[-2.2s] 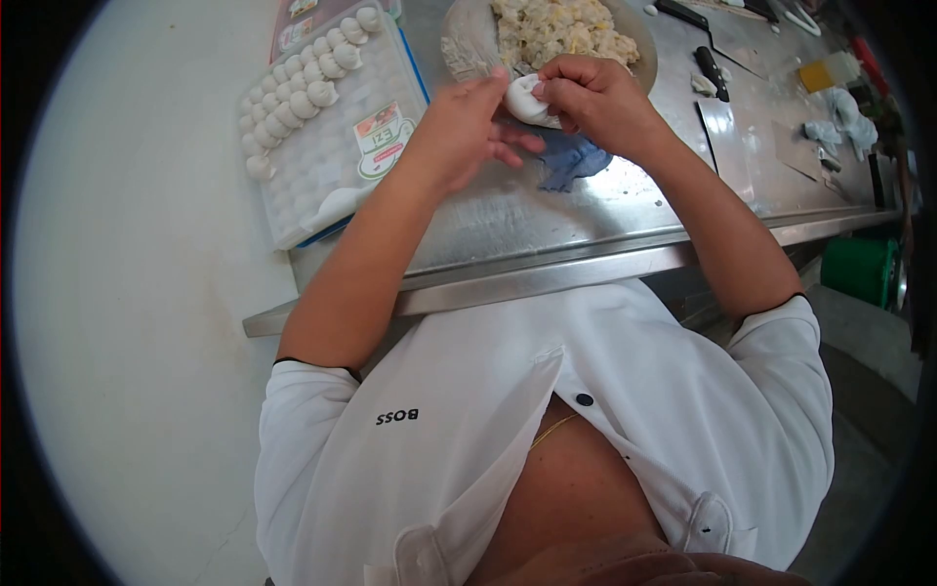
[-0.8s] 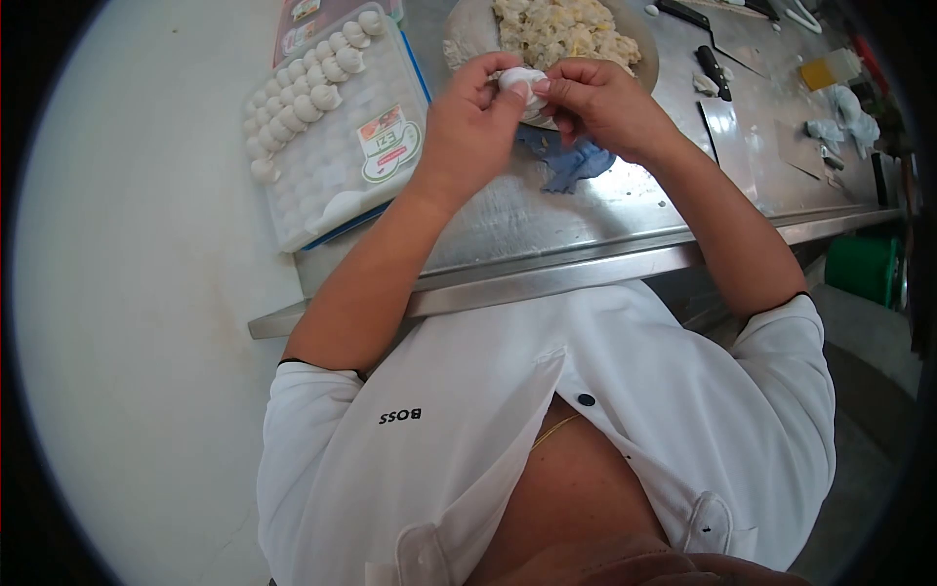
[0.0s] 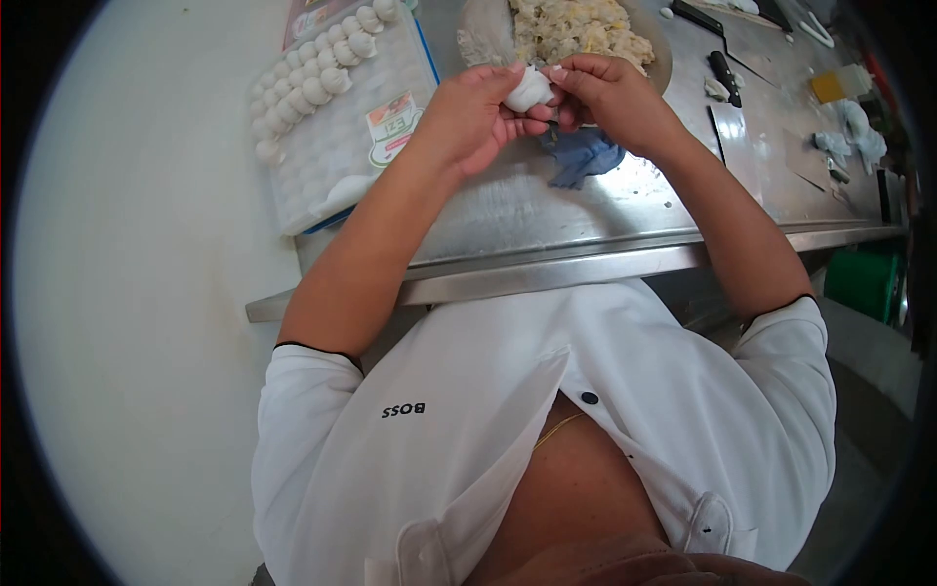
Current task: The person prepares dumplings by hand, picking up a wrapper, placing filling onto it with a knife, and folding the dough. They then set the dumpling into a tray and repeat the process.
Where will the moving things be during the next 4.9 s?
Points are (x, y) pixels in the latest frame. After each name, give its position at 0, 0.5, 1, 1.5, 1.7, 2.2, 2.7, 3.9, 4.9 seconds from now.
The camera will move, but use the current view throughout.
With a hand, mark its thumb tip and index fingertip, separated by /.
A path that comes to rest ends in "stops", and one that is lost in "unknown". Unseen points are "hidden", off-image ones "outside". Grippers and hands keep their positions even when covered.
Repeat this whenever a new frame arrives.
white dumpling: (529, 89) (526, 97) (532, 90) (442, 27) (365, 20) hidden hidden (378, 38) (378, 38)
metal table knife: (497, 127) (497, 127) (497, 127) (497, 127) (497, 127) (497, 127) (497, 127) (497, 127) (583, 131)
left hand: (515, 63)/(539, 75) (517, 66)/(538, 82) (515, 63)/(536, 74) (433, 17)/(447, 35) (350, 21)/(361, 32) (363, 42)/(367, 38) (354, 44)/(356, 43) (333, 34)/(337, 36) (517, 48)/(543, 84)
right hand: (553, 76)/(546, 86) (543, 87)/(542, 98) (542, 111)/(531, 70) (442, 34)/(450, 22) (365, 25)/(379, 19) (375, 35)/(382, 25) (373, 37)/(384, 28) (385, 163)/(403, 154) (557, 86)/(572, 78)

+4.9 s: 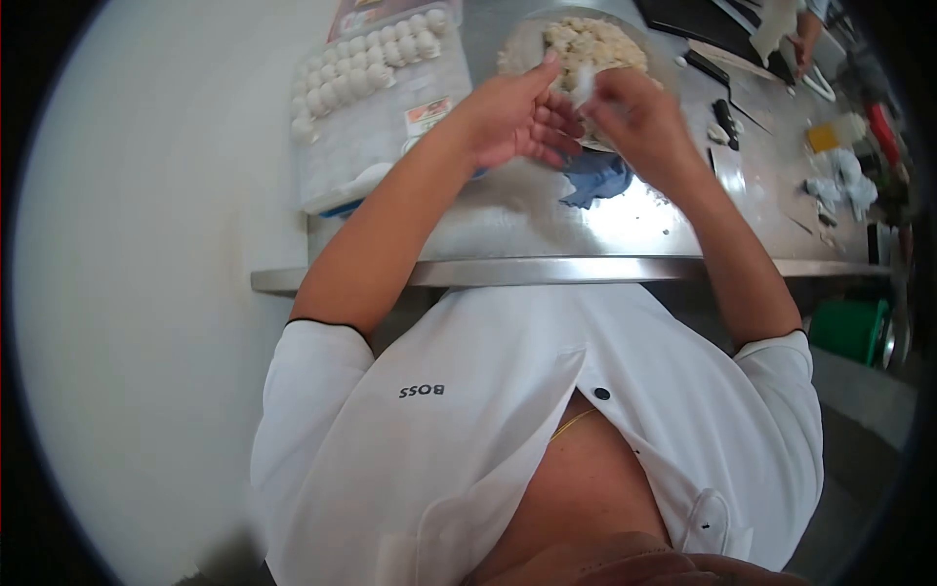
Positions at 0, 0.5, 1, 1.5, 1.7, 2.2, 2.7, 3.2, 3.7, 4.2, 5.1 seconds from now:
white dough wrapper / dumpling: (584, 85) (571, 129) (583, 158) (558, 158) (552, 158) (544, 171) (543, 164) (545, 151) (539, 114) (538, 98) (541, 91)
metal table knife: (608, 136) (627, 146) (597, 110) (627, 140) (637, 118) (627, 140) (630, 128) (596, 150) (572, 136) (586, 122) hidden
left hand: (559, 68)/(573, 103) (576, 113)/(572, 124) (580, 152)/(572, 157) (555, 146)/(557, 149) (550, 143)/(551, 147) (558, 141)/(554, 151) (546, 123)/(547, 137) (523, 100)/(542, 108) (519, 75)/(540, 78) (512, 55)/(547, 56) (534, 67)/(549, 77)
right hand: (589, 102)/(600, 99) (626, 132)/(643, 136) (620, 137)/(610, 127) (654, 160)/(648, 154) (668, 139)/(659, 132) (666, 157)/(655, 150) (665, 139)/(654, 131) (637, 192)/(622, 174) (642, 190)/(627, 169) (588, 137)/(595, 119) (565, 103)/(567, 108)

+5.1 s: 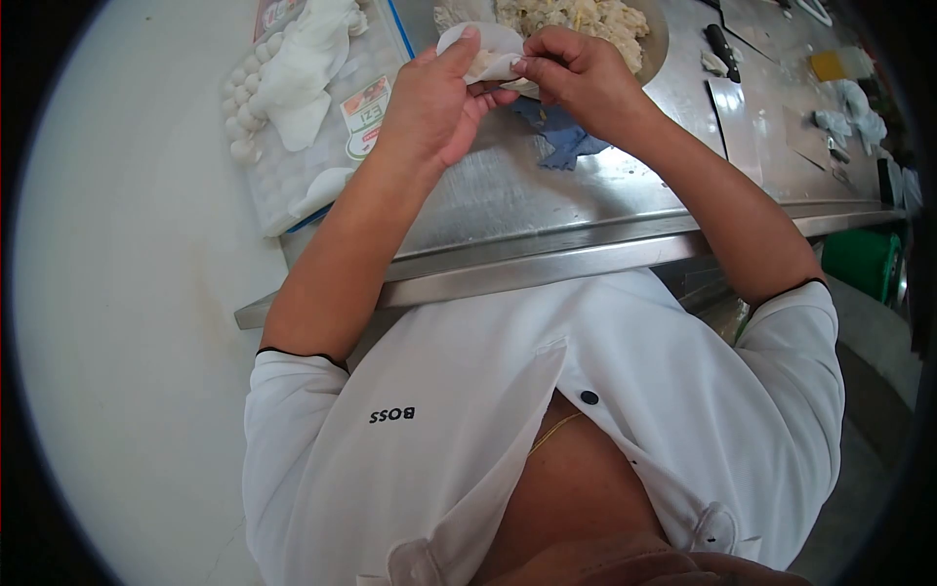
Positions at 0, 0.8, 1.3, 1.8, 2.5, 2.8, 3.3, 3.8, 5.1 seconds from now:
white dough wrapper / dumpling: (485, 53) (495, 64) (502, 72) (505, 76) (507, 73) (509, 80) (515, 80) (511, 73) (503, 52)
left hand: (468, 27)/(493, 33) (514, 53)/(518, 57) (514, 60)/(516, 61) (511, 61)/(514, 64) (507, 57)/(514, 59) (513, 65)/(517, 67) (510, 56)/(512, 60) (492, 51)/(523, 59) (485, 35)/(517, 43)
right hand: (518, 63)/(524, 66) (528, 60)/(525, 60) (527, 68)/(523, 64) (527, 71)/(524, 69) (527, 73)/(530, 70) (531, 73)/(531, 68) (529, 70)/(527, 64) (538, 57)/(525, 66) (523, 43)/(518, 47)

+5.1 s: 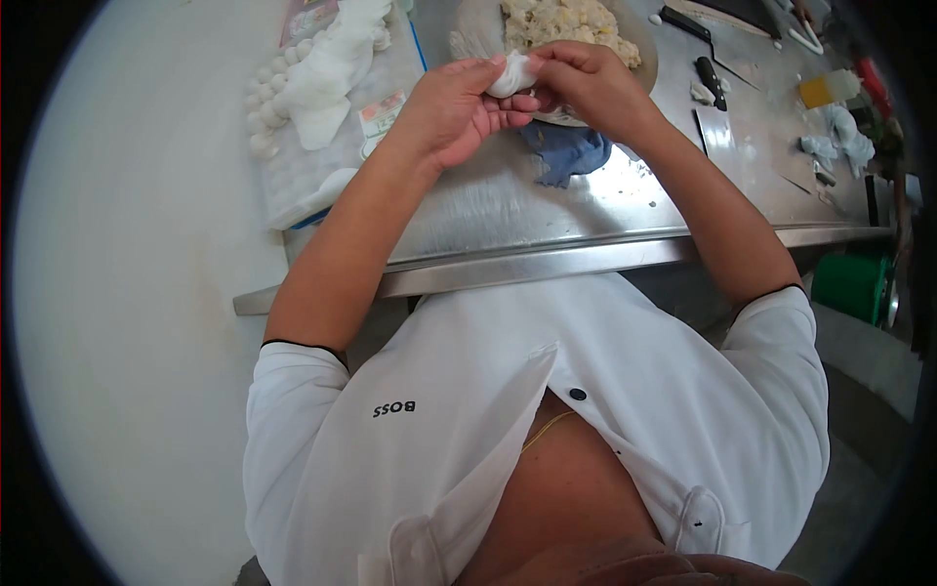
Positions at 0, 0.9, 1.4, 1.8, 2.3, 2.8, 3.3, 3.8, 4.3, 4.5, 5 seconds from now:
white dough wrapper / dumpling: (511, 75) hidden hidden hidden (277, 136) stops
white dough wrapper / dumpling: hidden hidden hidden hidden hidden (414, 43) (454, 103) (461, 134) (482, 143) (487, 147) (507, 125)
metal table knife: (618, 139) (618, 139) (618, 139) (618, 139) (618, 139) (618, 139) (561, 97) (572, 115) (597, 110) (595, 113) (578, 121)
white cloth: (331, 72) (338, 20) (287, 77) (341, 39) (352, 45) (329, 80) stops
left hand: (498, 56)/(524, 65) (279, 55)/(277, 64) (285, 59)/(281, 67) (247, 66)/(251, 71) (261, 62)/(269, 72) (360, 37)/(407, 71) (455, 98)/(461, 100) (451, 102)/(468, 105) (478, 110)/(492, 116) (479, 106)/(494, 119) (482, 77)/(493, 84)
right hand: (530, 65)/(525, 69) (278, 94)/(285, 98) (268, 135)/(282, 123) (264, 131)/(267, 134) (318, 180)/(339, 167) (420, 57)/(417, 38) (602, 142)/(600, 117) (619, 130)/(609, 113) (648, 138)/(636, 122) (638, 126)/(628, 112) (625, 144)/(613, 136)

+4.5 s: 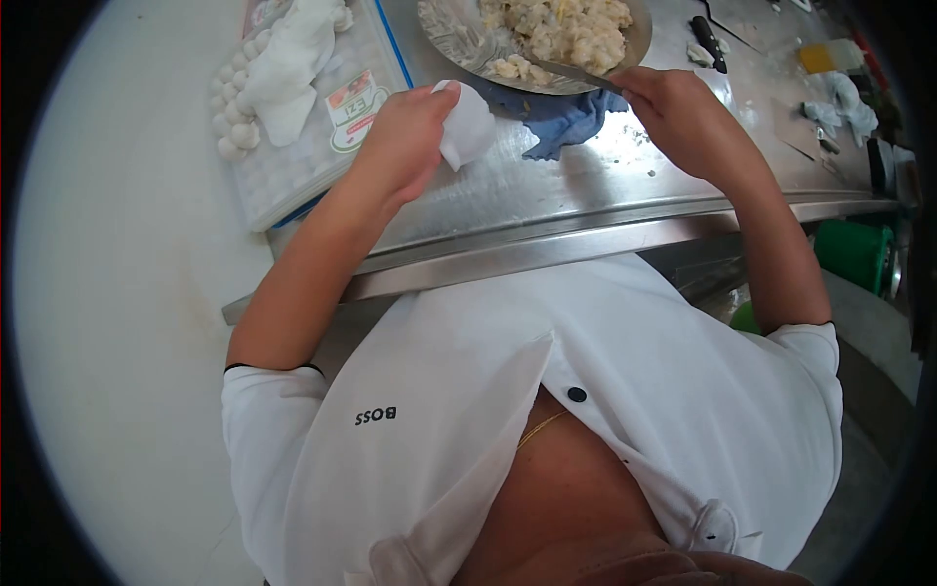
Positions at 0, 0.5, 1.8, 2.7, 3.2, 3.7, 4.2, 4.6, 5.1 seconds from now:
white dough wrapper / dumpling: (464, 123) (487, 97) (473, 58) (483, 60) (491, 67) (492, 69) (496, 71) (500, 80) (508, 82)
metal table knife: (584, 78) (564, 88) hidden hidden hidden hidden (513, 37) stops
left hand: (451, 79)/(470, 91) (453, 47)/(467, 53) (425, 9)/(473, 13) (472, 29)/(502, 35) (487, 44)/(507, 48) (493, 51)/(503, 52) (496, 51)/(503, 55) (506, 67)/(508, 66) (508, 71)/(508, 71)
right hand: (634, 91)/(621, 75) (620, 112)/(606, 103) (516, 87)/(517, 49) (522, 58)/(521, 54) (522, 65)/(522, 68) (521, 68)/(521, 70) (525, 71)/(522, 68) stops

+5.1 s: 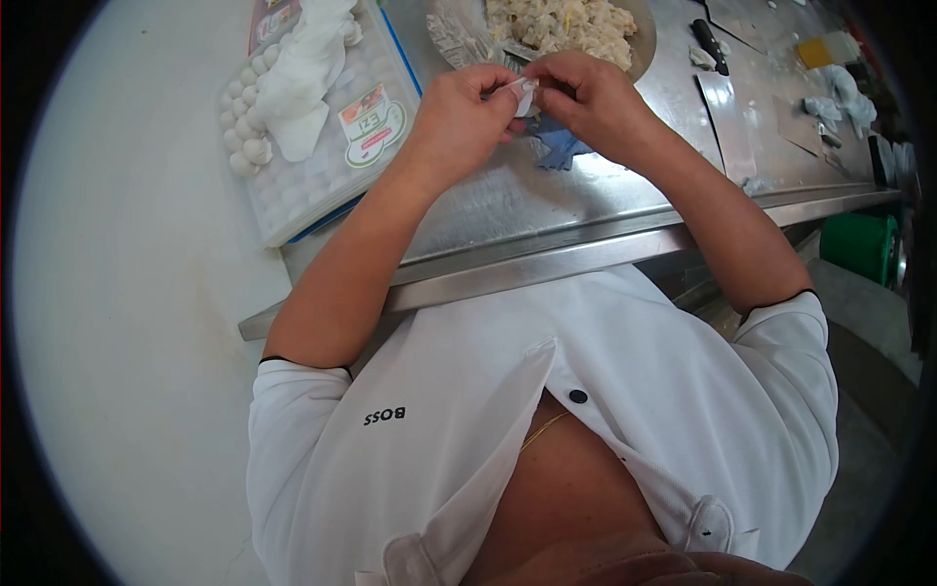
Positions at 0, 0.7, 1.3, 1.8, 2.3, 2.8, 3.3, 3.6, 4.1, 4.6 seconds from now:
white dough wrapper / dumpling: (521, 97) (526, 93) (526, 86) (527, 93) (529, 92) (530, 86) (523, 89) (520, 87) (519, 89) (499, 56)
left hand: (522, 86)/(520, 85) (515, 75)/(519, 79) (517, 83)/(521, 72) (517, 85)/(518, 79) (521, 81)/(519, 75) (521, 82)/(515, 74) (510, 66)/(541, 79) (504, 64)/(530, 73) (502, 65)/(527, 76) (501, 51)/(496, 41)
right hand: (541, 90)/(535, 80) (547, 84)/(538, 75) (545, 81)/(537, 73) (546, 84)/(536, 74) (544, 86)/(541, 77) (542, 89)/(541, 83) (543, 75)/(531, 71) (542, 76)/(535, 70) (532, 77)/(533, 80) (545, 40)/(536, 65)

